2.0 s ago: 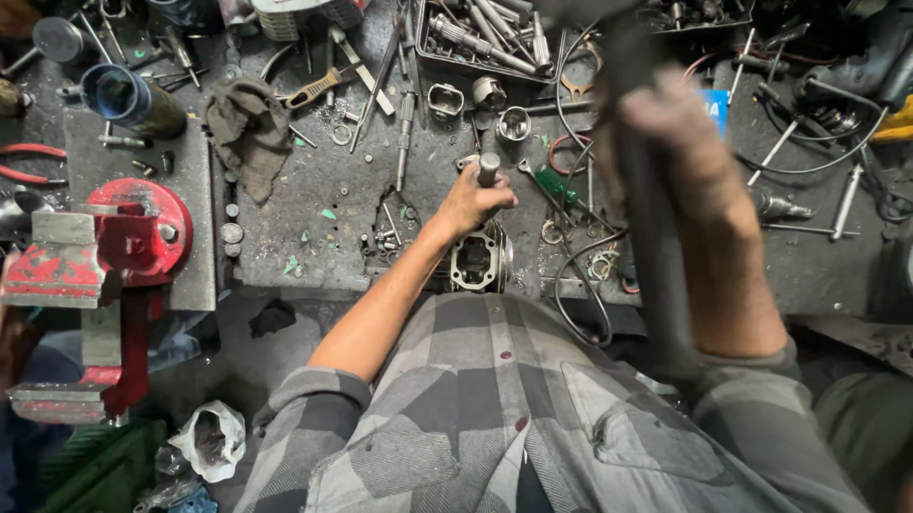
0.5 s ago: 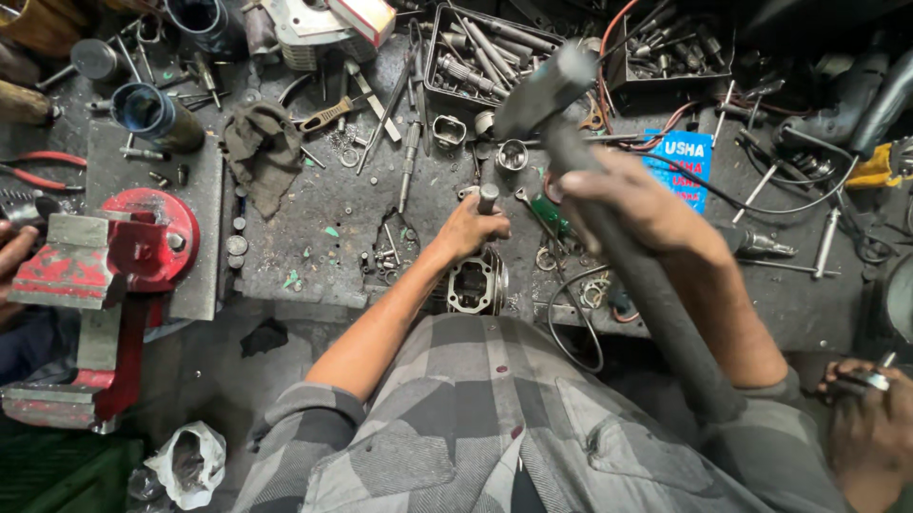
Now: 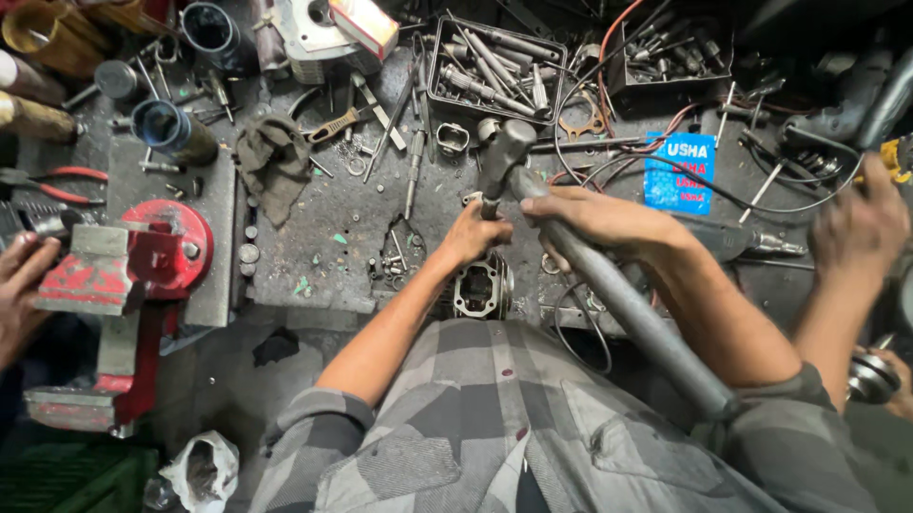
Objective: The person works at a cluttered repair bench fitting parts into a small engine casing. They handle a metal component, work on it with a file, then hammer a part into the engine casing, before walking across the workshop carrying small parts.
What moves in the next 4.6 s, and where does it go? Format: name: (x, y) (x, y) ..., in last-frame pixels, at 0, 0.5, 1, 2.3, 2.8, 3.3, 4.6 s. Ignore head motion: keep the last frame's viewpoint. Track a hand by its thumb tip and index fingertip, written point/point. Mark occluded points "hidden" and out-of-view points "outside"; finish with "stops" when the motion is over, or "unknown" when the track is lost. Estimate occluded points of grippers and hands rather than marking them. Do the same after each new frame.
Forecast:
long-handled steel hammer: (585, 254) (698, 111) (613, 230) (586, 258) (719, 120) (606, 226) (586, 252)
left hand: (511, 226)/(506, 221) (504, 233)/(498, 241) (506, 232)/(500, 237) (509, 231)/(503, 240) (505, 235)/(501, 244) (508, 231)/(507, 237) (506, 232)/(501, 236)
right hand: (532, 207)/(537, 227) (748, 108)/(672, 104) (588, 173)/(565, 202) (543, 193)/(551, 221) (814, 121)/(685, 85) (554, 163)/(542, 199) (536, 202)/(540, 229)

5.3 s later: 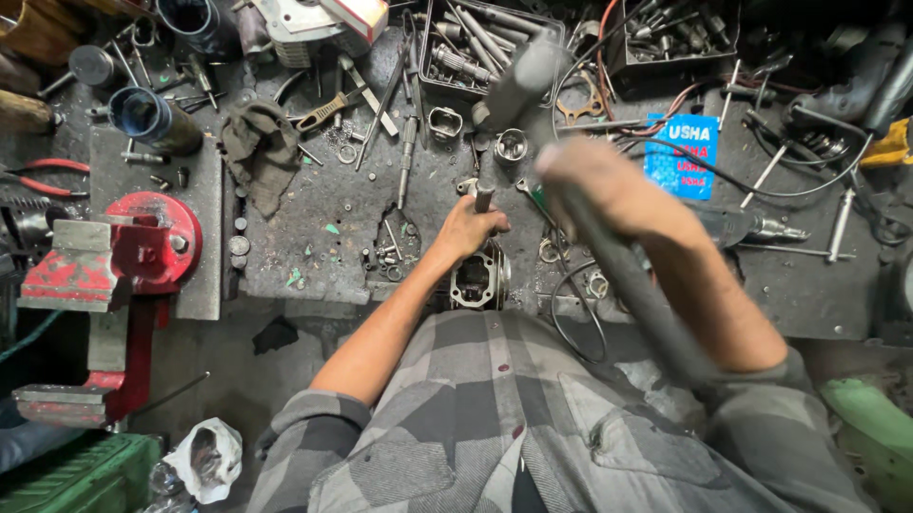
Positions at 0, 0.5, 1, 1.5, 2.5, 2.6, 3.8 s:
long-handled steel hammer: (592, 214) (691, 127) (591, 235) (589, 198) (598, 236) (607, 230) (601, 152)
right hand: (540, 163)/(556, 200) (755, 108)/(663, 109) (542, 176)/(534, 208) (559, 152)/(557, 186) (548, 175)/(542, 211) (562, 161)/(546, 194) (608, 119)/(580, 139)

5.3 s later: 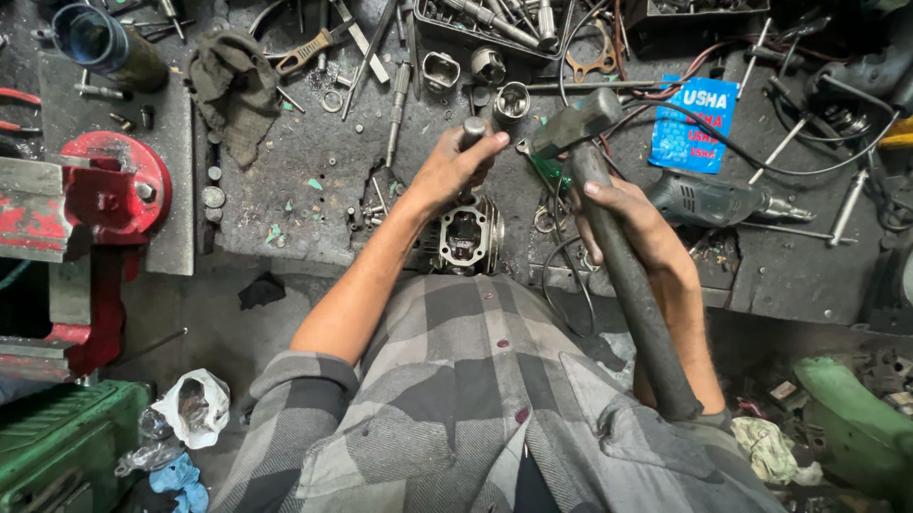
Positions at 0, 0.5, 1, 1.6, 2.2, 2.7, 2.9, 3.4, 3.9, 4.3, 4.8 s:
long-handled steel hammer: (613, 242) (597, 225) (612, 167) (606, 220) (688, 259) (749, 189) stops
steel drift punch: (471, 140) (480, 144) (480, 147) (482, 158) (305, 70) (307, 96) stops
engine cylinder head with intake pipe: (465, 237) (465, 237) (465, 237) (465, 237) (465, 237) (464, 229) (468, 228) (462, 237) (436, 175) (420, 198) (428, 201)
left hand: (502, 142)/(487, 159) (507, 156)/(494, 167) (509, 165)/(487, 181) (506, 170)/(485, 179) (299, 95)/(290, 57) (478, 170)/(458, 156) (486, 158)/(469, 153) (471, 115)/(469, 137) (445, 239)/(436, 213) (356, 254)/(373, 242) (370, 222)/(388, 233)
right hand: (591, 184)/(578, 202) (574, 171)/(562, 190) (598, 89)/(573, 111) (560, 161)/(555, 186) (697, 194)/(694, 197) (752, 140)/(783, 131) (750, 132)/(763, 120) (604, 151)/(599, 138) (553, 176)/(542, 167) (497, 190)/(491, 175) (470, 183)/(470, 157)

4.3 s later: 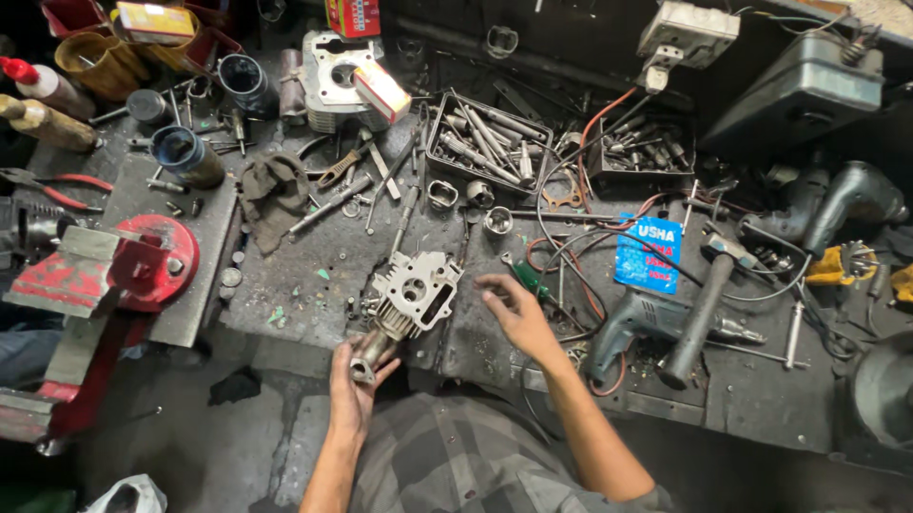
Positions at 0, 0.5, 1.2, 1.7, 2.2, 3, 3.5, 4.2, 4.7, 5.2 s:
engine cylinder head with intake pipe: (414, 296) (420, 298) (438, 299) (445, 302) (447, 297) (447, 289) stops
thin steel rod: hidden hidden hidden hidden hidden hidden hidden (498, 227) (521, 237) hidden
left hand: (345, 347)/(363, 337) (363, 319)/(379, 331) (342, 331)/(337, 328) (328, 371)/(322, 371) (323, 392)/(318, 395) (344, 350)/(336, 352) (349, 324)/(341, 328) (336, 306)/(330, 313) (328, 310)/(323, 315) (323, 349)/(319, 351)
right hand: (484, 297)/(479, 284) (460, 289)/(462, 266) (465, 316)/(480, 288) (449, 350)/(472, 312) (454, 350)/(474, 320) (505, 202)/(486, 196) (492, 164)/(484, 154) (532, 208)/(536, 200) (523, 242)/(516, 225) (529, 211)/(514, 185)

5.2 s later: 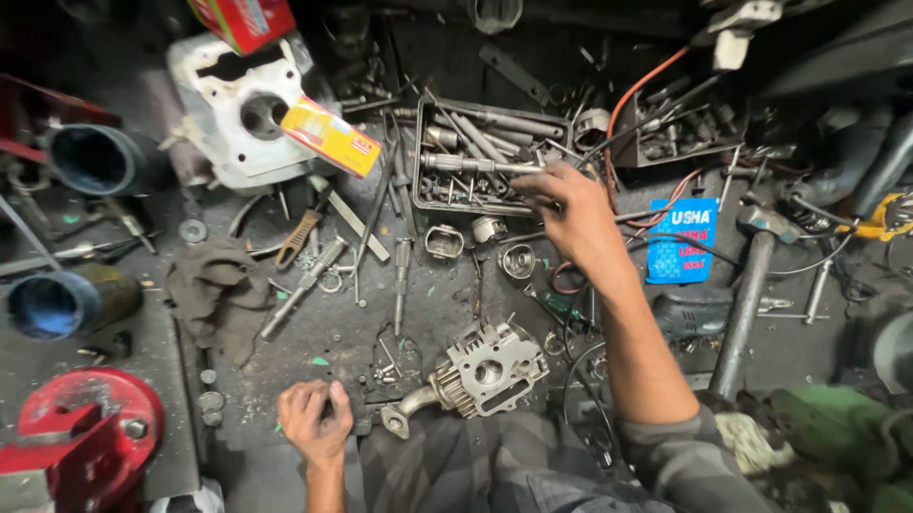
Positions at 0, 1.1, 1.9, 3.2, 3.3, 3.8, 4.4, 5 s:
thin steel rod: hidden hidden hidden (422, 345) (420, 324) (369, 330) outside (209, 449)
left hand: (333, 384)/(330, 389) (335, 411)/(320, 409) (343, 378)/(336, 377) (379, 320)/(363, 313) (387, 327)/(363, 317) (331, 427)/(305, 430) outside outside
right hand: (538, 207)/(518, 180) (509, 220)/(503, 194) (458, 333)/(449, 315) (431, 361)/(410, 343) (434, 345)/(413, 325) (385, 331)/(359, 328) outside (220, 466)/(210, 449)

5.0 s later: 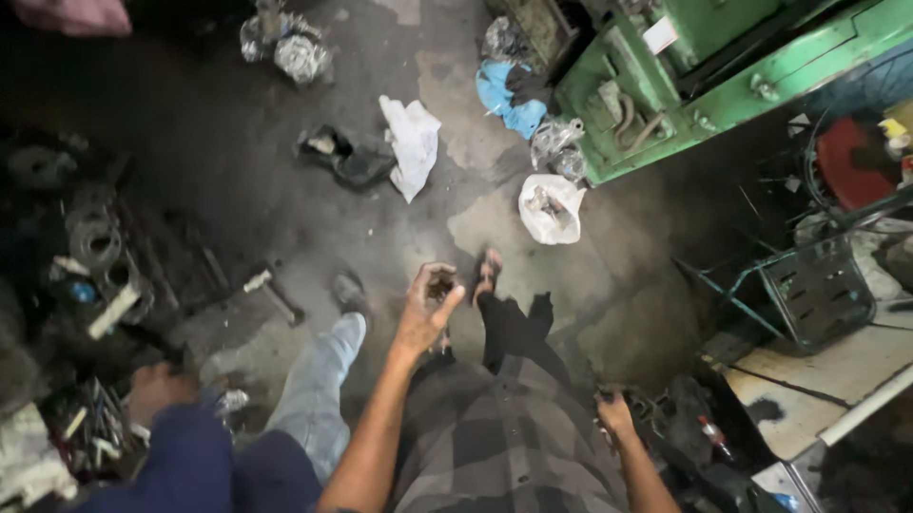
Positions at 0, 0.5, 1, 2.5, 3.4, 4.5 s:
thin steel rod: (603, 399) hidden hidden outside outside outside
left hand: (462, 290)/(453, 273) (465, 103)/(457, 93) outside outside outside unknown
right hand: (587, 384)/(595, 378) (582, 211)/(577, 216) outside outside outside outside

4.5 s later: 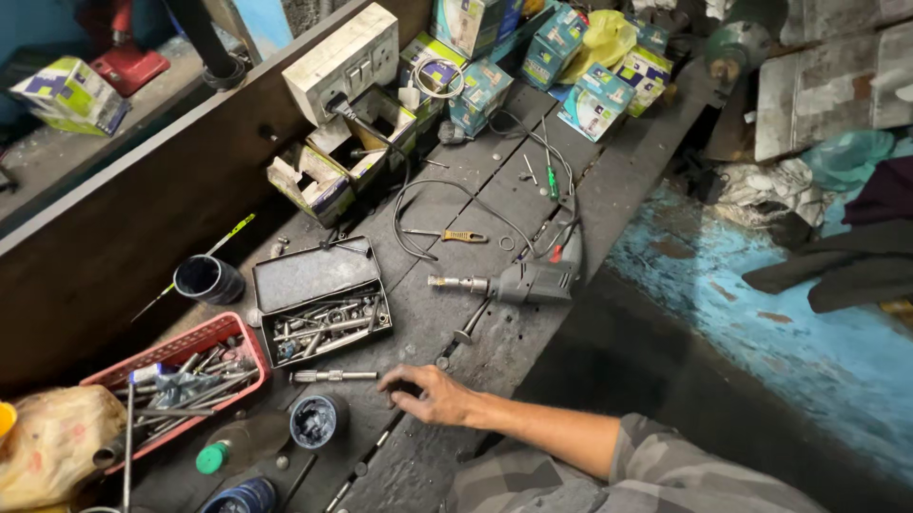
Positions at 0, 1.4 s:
thin steel rod: (391, 390) (442, 368)
right hand: (395, 397)/(382, 386) (446, 372)/(432, 364)

